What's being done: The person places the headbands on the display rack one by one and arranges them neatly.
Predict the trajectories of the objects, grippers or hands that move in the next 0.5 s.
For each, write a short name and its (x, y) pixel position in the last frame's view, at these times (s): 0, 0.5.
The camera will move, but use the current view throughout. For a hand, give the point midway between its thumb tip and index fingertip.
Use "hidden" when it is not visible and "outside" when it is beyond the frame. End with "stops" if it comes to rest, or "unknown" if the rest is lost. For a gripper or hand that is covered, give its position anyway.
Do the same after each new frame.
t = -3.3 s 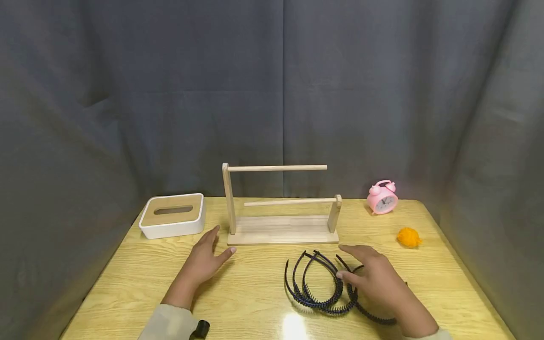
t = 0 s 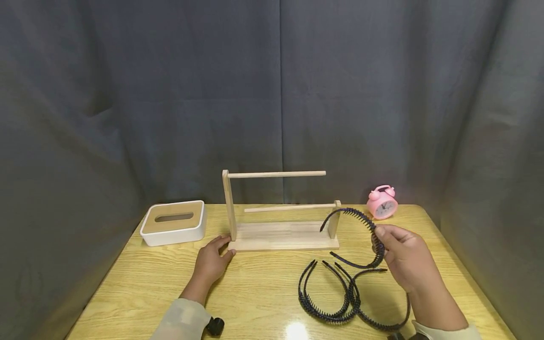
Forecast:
black toothed headband: (371, 230) (373, 192)
right hand: (370, 227) (372, 188)

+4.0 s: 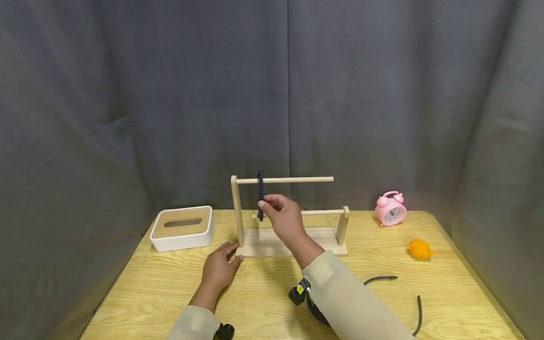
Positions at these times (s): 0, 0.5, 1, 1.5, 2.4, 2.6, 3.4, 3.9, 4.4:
black toothed headband: (329, 318) (329, 318) (329, 318) (329, 318) (334, 316) (335, 306) (358, 254) (370, 214) (361, 197)
right hand: (262, 199) (278, 211) (323, 265) (340, 321) (337, 314) (337, 305) (356, 259) (363, 214) (356, 192)

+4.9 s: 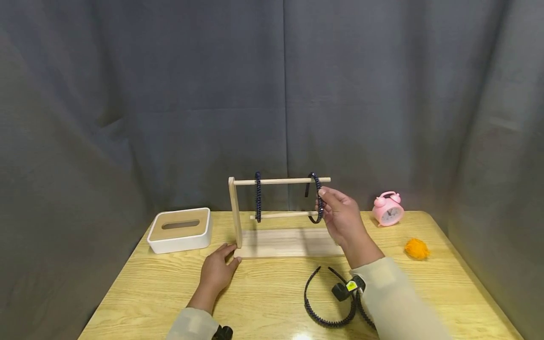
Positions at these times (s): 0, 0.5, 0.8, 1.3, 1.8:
black toothed headband: (319, 195) (280, 196) (273, 196) stops
right hand: (317, 189) (281, 196) (275, 197) stops

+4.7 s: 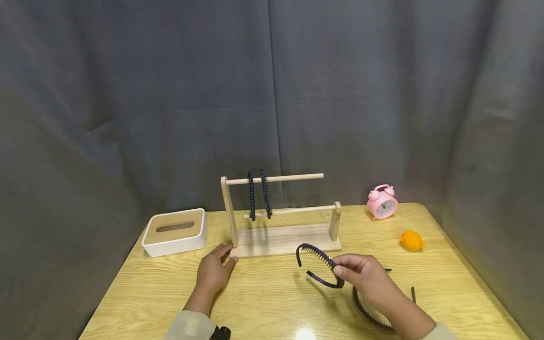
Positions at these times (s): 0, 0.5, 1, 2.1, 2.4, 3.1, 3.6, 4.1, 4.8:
black toothed headband: (328, 262) (361, 205) (359, 192) (323, 191) (303, 192) (285, 193) stops
right hand: (329, 261) (360, 204) (356, 190) (320, 184) (303, 187) (285, 191) (288, 195) (332, 237) (354, 305)

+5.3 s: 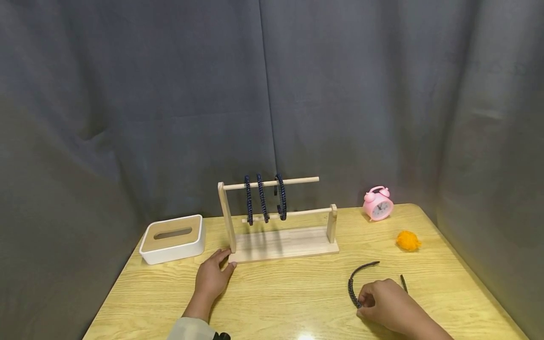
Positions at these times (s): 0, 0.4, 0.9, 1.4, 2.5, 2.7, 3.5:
black toothed headband: (356, 301) (364, 266) (377, 238) (350, 209) (291, 195) (288, 194) (282, 193)
right hand: (355, 302) (360, 269) (373, 229) (357, 197) (305, 187) (301, 187) (296, 195)

